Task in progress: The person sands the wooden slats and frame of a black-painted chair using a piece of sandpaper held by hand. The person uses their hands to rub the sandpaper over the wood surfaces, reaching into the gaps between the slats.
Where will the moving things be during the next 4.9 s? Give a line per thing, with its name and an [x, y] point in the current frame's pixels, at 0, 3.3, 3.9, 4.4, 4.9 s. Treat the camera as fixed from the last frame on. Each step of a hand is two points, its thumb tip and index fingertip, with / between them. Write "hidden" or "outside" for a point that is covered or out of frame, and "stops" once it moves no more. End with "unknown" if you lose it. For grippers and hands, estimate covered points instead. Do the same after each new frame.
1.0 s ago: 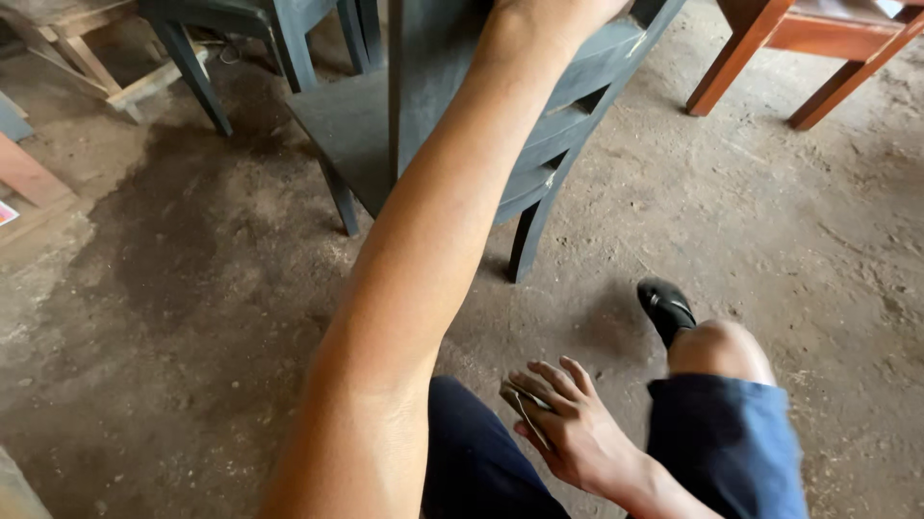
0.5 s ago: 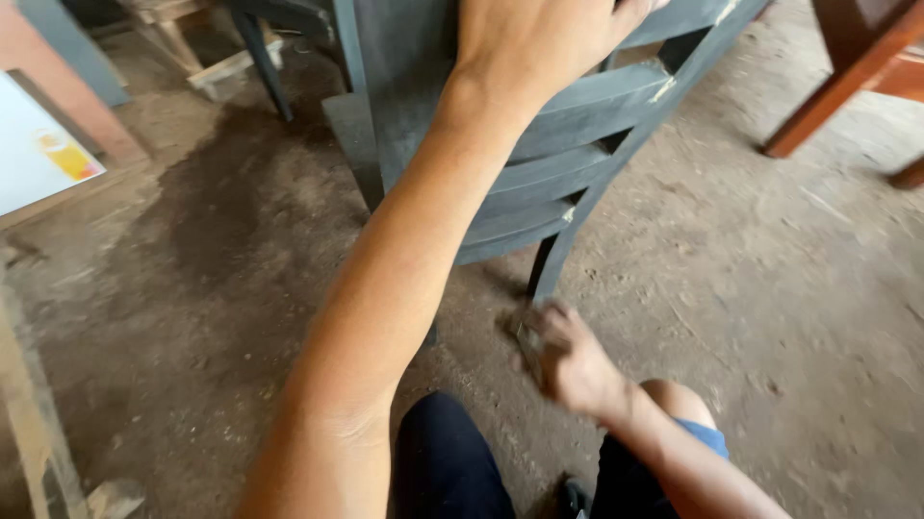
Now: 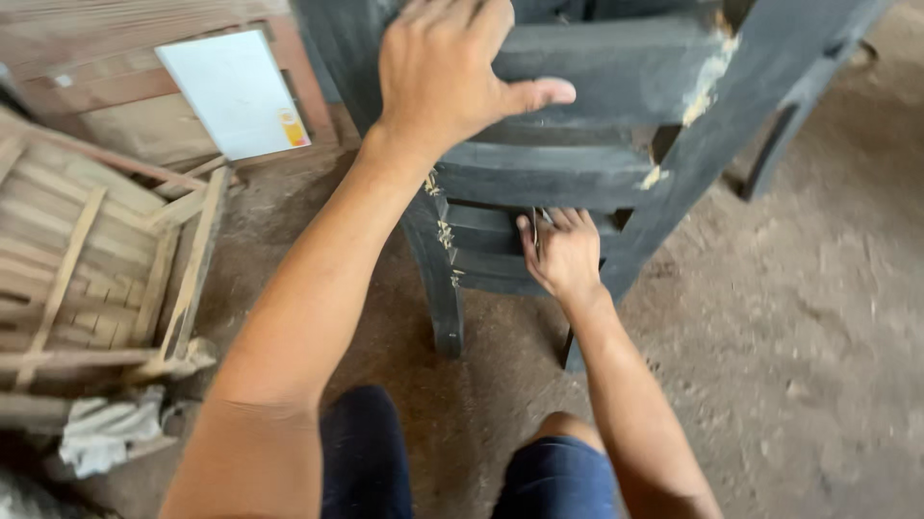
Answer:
black-painted slat-back wooden chair with filler marks: [546, 180] hidden [532, 197] [554, 194] [581, 193]
folded piece of sandpaper: [539, 231] [612, 228] [619, 208] [695, 169] [636, 208]
right hand: [522, 220]/[531, 216] [594, 239]/[597, 212] [606, 212]/[607, 190] [666, 195]/[679, 170] [626, 200]/[652, 165]

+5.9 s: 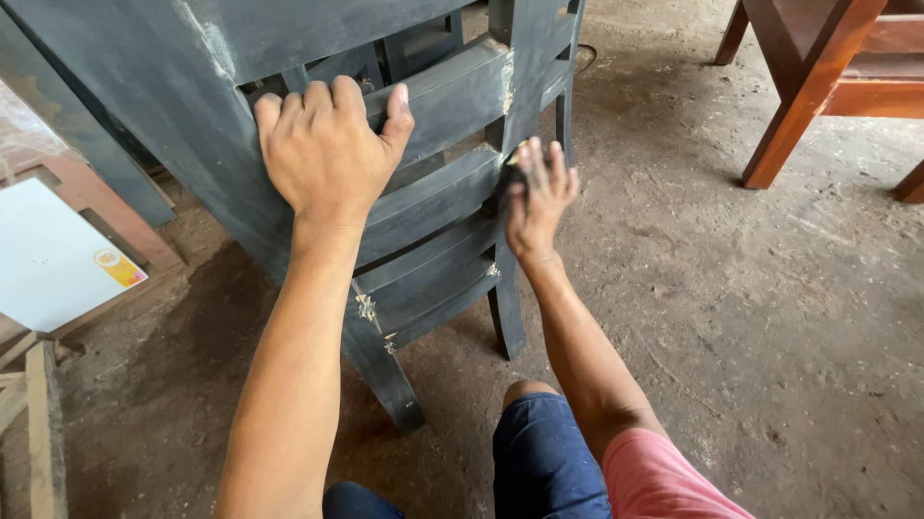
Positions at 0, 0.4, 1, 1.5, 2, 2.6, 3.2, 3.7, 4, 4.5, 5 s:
black-painted slat-back wooden chair with filler marks: [429, 202] [421, 206] [422, 209] [419, 212] [418, 215] [423, 207] [421, 214] [424, 215] [425, 211] [424, 210] [418, 217]
folded piece of sandpaper: [520, 167] [513, 131] [508, 116] [508, 90] [507, 99] [501, 112] [496, 158] [510, 137] [548, 133] [500, 127] [488, 131]
right hand: [522, 171]/[537, 134] [498, 142]/[520, 94] [478, 144]/[515, 80] [476, 147]/[517, 84] [485, 140]/[520, 79] [485, 144]/[517, 80] [462, 189]/[511, 121] [496, 154]/[513, 112] [535, 143]/[545, 108] [478, 150]/[517, 95] [473, 146]/[514, 87]

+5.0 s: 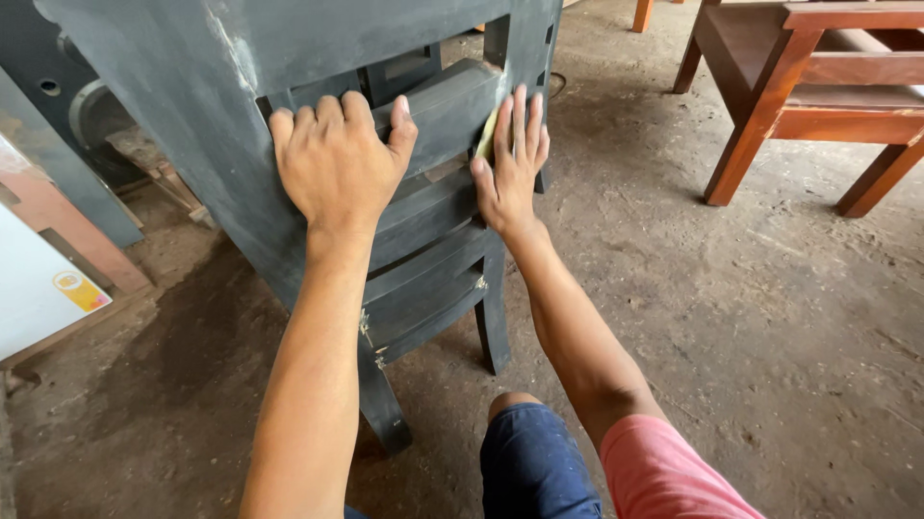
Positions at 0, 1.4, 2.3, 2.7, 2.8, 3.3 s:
black-painted slat-back wooden chair with filler marks: [424, 216] [413, 207] [418, 215] [381, 239] [383, 241] [393, 219]
folded piece of sandpaper: [488, 134] [524, 203] [298, 176] [421, 142] [316, 179] [364, 324]
left hand: [400, 91]/[356, 132] [391, 91]/[350, 116] [183, 89]/[184, 99] [162, 135]/[199, 139] [191, 171]/[217, 161] [280, 298]/[247, 269]
right hand: [475, 149]/[511, 93] [501, 216]/[532, 173] [326, 210]/[314, 177] [408, 165]/[402, 128] [349, 198]/[330, 158] [383, 340]/[359, 326]

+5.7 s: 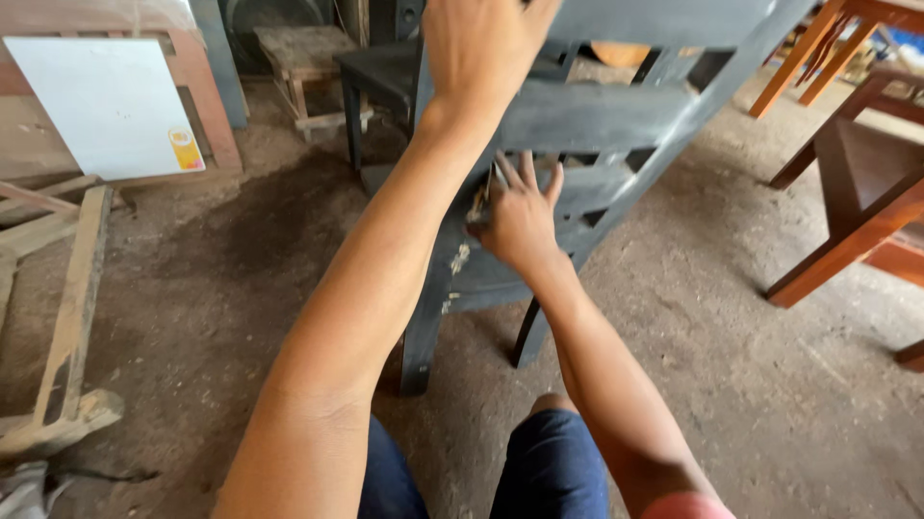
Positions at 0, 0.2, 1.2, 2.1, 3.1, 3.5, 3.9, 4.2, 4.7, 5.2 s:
folded piece of sandpaper: [491, 187] [492, 242] [491, 193] [492, 189] [563, 176] [525, 180] [633, 203] [656, 178] [644, 180] [487, 372]
right hand: [474, 242]/[493, 191] [498, 261]/[502, 209] [471, 235]/[492, 192] [498, 177]/[477, 188] [591, 181]/[574, 173] [542, 171]/[516, 172] [637, 208]/[627, 195] [641, 184]/[635, 177] [628, 182]/[643, 197] [480, 372]/[481, 387]

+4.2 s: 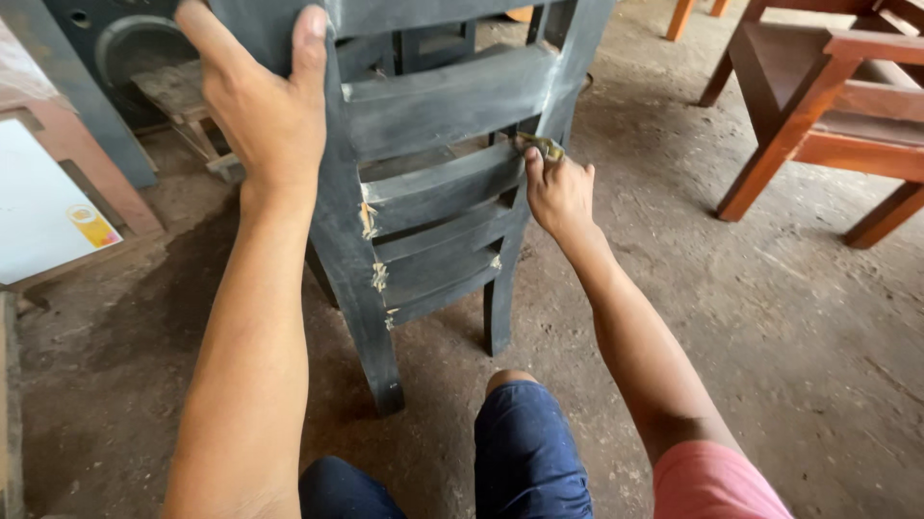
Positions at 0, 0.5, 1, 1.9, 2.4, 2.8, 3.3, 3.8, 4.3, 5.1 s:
folded piece of sandpaper: [541, 147] [530, 151] [433, 377] [433, 366] [470, 322] [389, 175] [368, 193] [372, 205] [425, 269] [427, 308]
left hand: [321, 50]/[221, 7] [320, 58]/[210, 16] [401, 256]/[390, 217] [353, 223]/[376, 172] [351, 179]/[338, 160] [327, 81]/[281, 74] [326, 91]/[276, 95] [330, 94]/[276, 93] [324, 130]/[255, 118] [421, 321]/[415, 304]
right hand: [526, 156]/[523, 150] [514, 157]/[535, 168] [424, 380]/[431, 395] [431, 384]/[435, 383] [467, 335]/[454, 331] [375, 198]/[390, 185] [340, 214]/[361, 184] [359, 215]/[375, 196] [428, 276]/[430, 269] [438, 305]/[438, 299]

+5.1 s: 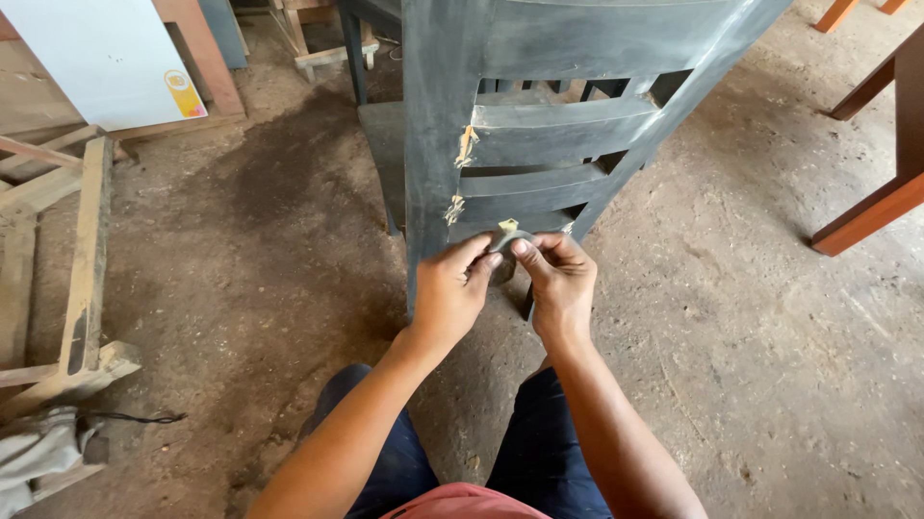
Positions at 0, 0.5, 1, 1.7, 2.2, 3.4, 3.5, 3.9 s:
black-painted slat-back wooden chair with filler marks: [549, 141] [549, 141] [533, 127] [541, 123] [542, 131] [537, 123] [536, 127] [543, 127]
folded piece of sandpaper: [507, 245] [500, 115] [494, 96] [491, 97] [486, 103] [477, 115] [470, 115] [474, 107]
left hand: [498, 257]/[495, 239] [433, 16]/outside [449, 0]/outside [456, 4]/outside [455, 1]/outside stops
right hand: [519, 245]/[520, 239] [504, 108]/[515, 112] [477, 109]/[496, 105] [478, 105]/[497, 98] [470, 137]/[471, 94] [481, 138]/[475, 107] [476, 132]/[472, 102] [477, 143]/[475, 114]

